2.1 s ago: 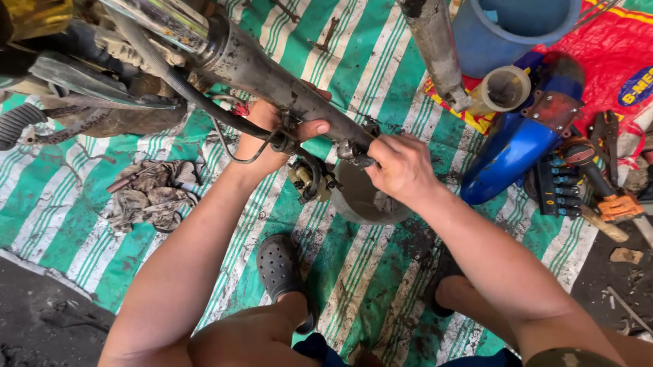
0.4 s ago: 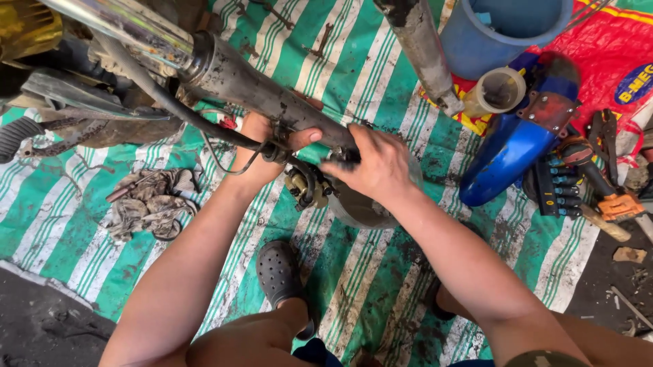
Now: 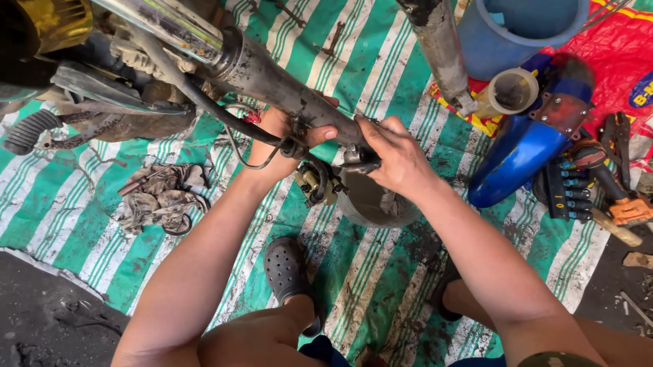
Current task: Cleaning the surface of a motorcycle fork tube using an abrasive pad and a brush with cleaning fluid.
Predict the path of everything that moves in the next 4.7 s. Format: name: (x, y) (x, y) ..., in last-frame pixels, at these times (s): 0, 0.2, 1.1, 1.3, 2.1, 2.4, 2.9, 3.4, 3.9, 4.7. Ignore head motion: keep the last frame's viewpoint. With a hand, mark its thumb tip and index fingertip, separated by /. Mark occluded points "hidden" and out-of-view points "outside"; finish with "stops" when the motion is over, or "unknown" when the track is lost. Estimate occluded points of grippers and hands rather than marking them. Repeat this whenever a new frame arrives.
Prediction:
abrasive sandpaper pad: (362, 165) (364, 162) (366, 161) (376, 170) (361, 169) (363, 158) (369, 160) (379, 186) (369, 182) (384, 184)
left hand: (340, 133)/(334, 119) (341, 130)/(334, 113) (337, 126)/(329, 110) (337, 130)/(330, 113) (338, 130)/(331, 117) (341, 126)/(336, 110) (344, 129)/(337, 114) (341, 134)/(331, 102) (344, 134)/(336, 100) (342, 127)/(332, 117)
right hand: (345, 168)/(356, 117) (346, 167)/(358, 120) (344, 163)/(364, 123) (366, 160)/(365, 124) (356, 166)/(363, 128) (349, 153)/(364, 123) (356, 162)/(368, 126) (371, 166)/(380, 121) (364, 164)/(384, 120) (373, 171)/(377, 126)

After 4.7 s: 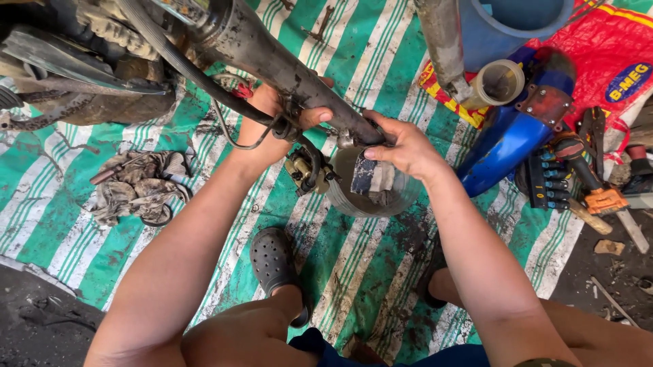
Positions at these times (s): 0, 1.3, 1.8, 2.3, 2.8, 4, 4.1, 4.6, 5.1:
abrasive sandpaper pad: (372, 173) hidden (381, 170) (386, 171) (392, 173) (374, 139) (372, 137) (370, 138) (375, 153)
left hand: (333, 111)/(324, 101) (332, 114)/(321, 105) (334, 112)/(321, 90) (349, 116)/(334, 88) (334, 128)/(334, 104) (357, 149)/(346, 147) (354, 151)/(346, 151) (359, 156)/(346, 149) (355, 158)/(345, 151)
right hand: (362, 160)/(366, 114) (350, 163)/(351, 160) (385, 180)/(379, 170) (362, 194)/(373, 187) (389, 161)/(398, 156) (358, 147)/(368, 147) (356, 143)/(372, 148) (363, 151)/(377, 144) (366, 159)/(368, 167)

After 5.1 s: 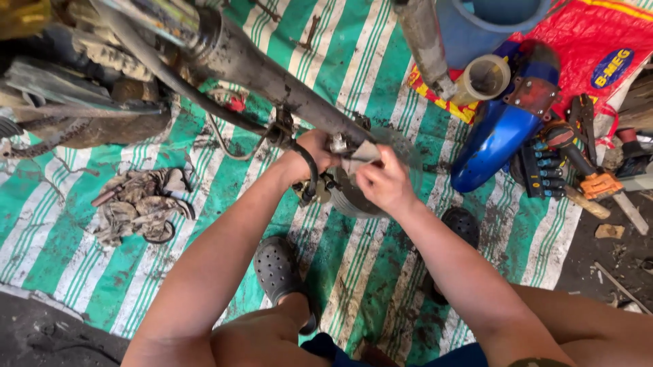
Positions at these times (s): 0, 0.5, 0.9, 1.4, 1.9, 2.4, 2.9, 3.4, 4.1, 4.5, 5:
abrasive sandpaper pad: (362, 156) (398, 165) (370, 166) (373, 171) (378, 175) (382, 180) (385, 181) (375, 181) (396, 164) (385, 159) (355, 158)
left hand: (344, 162)/(334, 156) (348, 160)/(334, 156) (323, 156)/(322, 138) (322, 149)/(320, 140) (304, 138)/(309, 132) (259, 218)/(244, 210) (380, 286)/(366, 271) unknown
right hand: (355, 163)/(357, 170) (418, 157)/(411, 149) (364, 205)/(368, 203) (339, 216)/(346, 206) (351, 192)/(358, 195) (380, 180)/(379, 176) (389, 184)/(388, 184) (372, 181)/(371, 176) (395, 162)/(396, 145) (378, 168)/(382, 151) (355, 165)/(358, 156)

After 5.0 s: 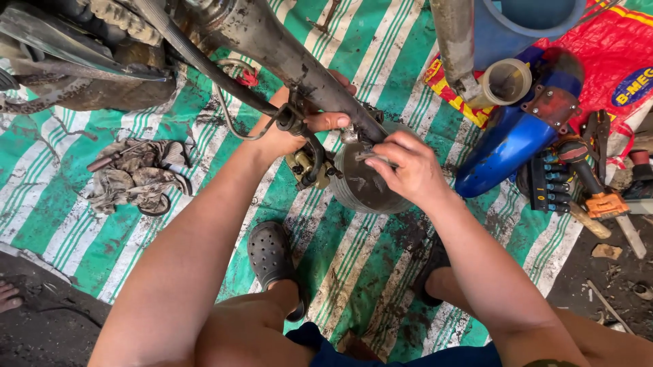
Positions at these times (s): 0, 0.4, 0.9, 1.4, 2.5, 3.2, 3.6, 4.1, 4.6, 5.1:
abrasive sandpaper pad: (371, 156) (363, 154) (371, 149) (374, 146) (381, 143) (374, 154) (369, 152) (370, 154) (368, 158) (374, 152)
left hand: (349, 123)/(349, 88) (352, 125)/(348, 87) (349, 122)/(346, 88) (354, 120)/(347, 97) (356, 124)/(348, 112) (351, 120)/(348, 97) (353, 120)/(348, 93) (354, 118)/(347, 93) (349, 113)/(346, 89) (351, 120)/(347, 105)
right hand: (371, 163)/(375, 154) (357, 147)/(376, 145) (355, 148)/(377, 134) (365, 152)/(372, 114) (373, 160)/(384, 127) (362, 165)/(387, 143) (358, 164)/(386, 149) (360, 158)/(387, 150) (363, 151)/(387, 144) (363, 153)/(385, 139)

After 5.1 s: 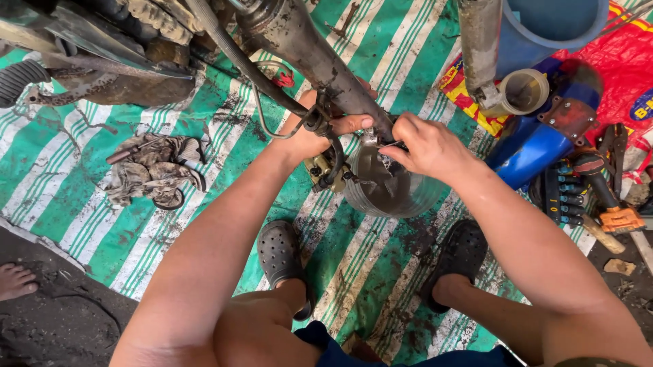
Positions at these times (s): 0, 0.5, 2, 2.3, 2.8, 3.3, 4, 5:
abrasive sandpaper pad: (391, 152) (383, 152) (388, 150) (375, 151) (382, 152) (385, 153) (432, 152) (382, 131)
left hand: (373, 119)/(370, 104) (375, 119)/(370, 93) (377, 121)/(373, 96) (376, 119)/(371, 97) (376, 120)/(373, 95) (338, 117)/(342, 102) (313, 171)/(317, 171) (352, 117)/(344, 100)
right hand: (380, 153)/(403, 140) (369, 150)/(399, 135) (383, 143)/(400, 112) (372, 141)/(389, 109) (383, 136)/(403, 120) (402, 142)/(406, 136) (444, 159)/(448, 136) (365, 129)/(390, 102)

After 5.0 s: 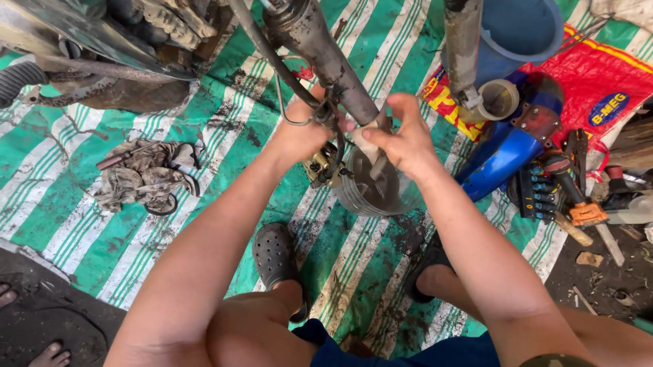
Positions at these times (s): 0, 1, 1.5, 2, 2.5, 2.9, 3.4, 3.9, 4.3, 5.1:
abrasive sandpaper pad: (373, 138) (367, 148) (362, 154) (362, 155) (359, 153) (357, 137) (413, 157) (373, 131) (368, 134) (354, 120)
left hand: (348, 123)/(340, 107) (349, 114)/(338, 92) (352, 111)/(341, 91) (352, 111)/(348, 83) (350, 107)/(328, 102) (353, 106)/(339, 94) (353, 105)/(349, 83) (350, 109)/(346, 83) (328, 105)/(329, 102) (249, 73)/(292, 79)
right hand: (358, 136)/(380, 112) (356, 131)/(377, 120) (355, 123)/(376, 112) (350, 128)/(373, 114) (355, 125)/(371, 107) (352, 135)/(368, 108) (410, 135)/(422, 133) (358, 134)/(377, 108) (352, 138)/(361, 101) (345, 101)/(355, 83)

